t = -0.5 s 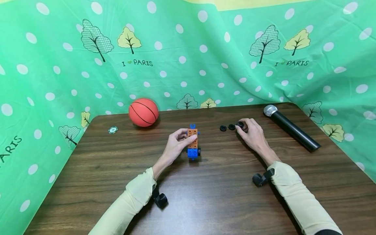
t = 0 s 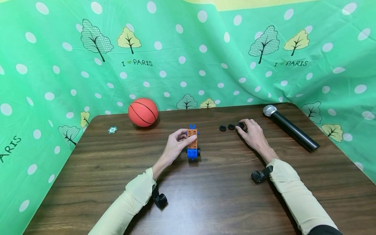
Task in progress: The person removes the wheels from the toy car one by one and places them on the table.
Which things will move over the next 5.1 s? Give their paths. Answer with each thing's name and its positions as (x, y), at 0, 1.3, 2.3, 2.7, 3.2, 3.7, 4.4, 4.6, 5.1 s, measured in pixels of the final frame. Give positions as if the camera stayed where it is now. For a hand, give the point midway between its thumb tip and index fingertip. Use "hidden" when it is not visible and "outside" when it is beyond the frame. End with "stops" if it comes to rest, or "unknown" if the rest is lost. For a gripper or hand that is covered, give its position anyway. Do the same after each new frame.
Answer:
orange and blue toy car: (193, 142) (193, 142) (195, 138) (194, 136) (195, 133) (194, 132) (196, 134) stops
right hand: (245, 125) (246, 123) (207, 143) (208, 142) (208, 139) (208, 139) (209, 142) stops

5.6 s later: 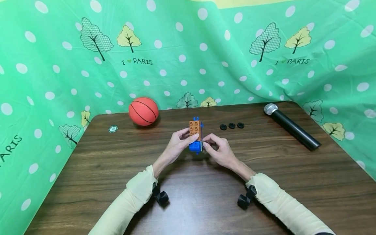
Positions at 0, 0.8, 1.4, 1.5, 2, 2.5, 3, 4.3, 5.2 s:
black toy wheel: hidden (212, 136) (220, 135) (222, 134) (234, 130) (243, 128) (248, 126) stops
right hand: (209, 144) (216, 137) (225, 136) (228, 135) (240, 130) (249, 127) (254, 125) stops

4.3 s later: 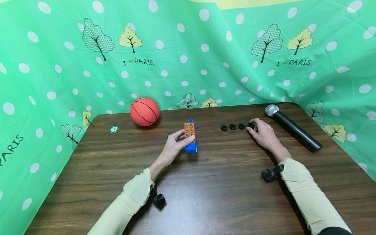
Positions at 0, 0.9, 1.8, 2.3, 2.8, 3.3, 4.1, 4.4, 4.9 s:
orange and blue toy car: (190, 136) (189, 138) (197, 153) (200, 145) (200, 146) (196, 144) (193, 138) stops
left hand: (198, 134) (197, 135) (207, 151) (200, 144) (192, 149) (190, 146) (188, 139) stops
right hand: (256, 125) (255, 123) (210, 149) (216, 146) (216, 147) (213, 145) (208, 137) (206, 135) (206, 135)

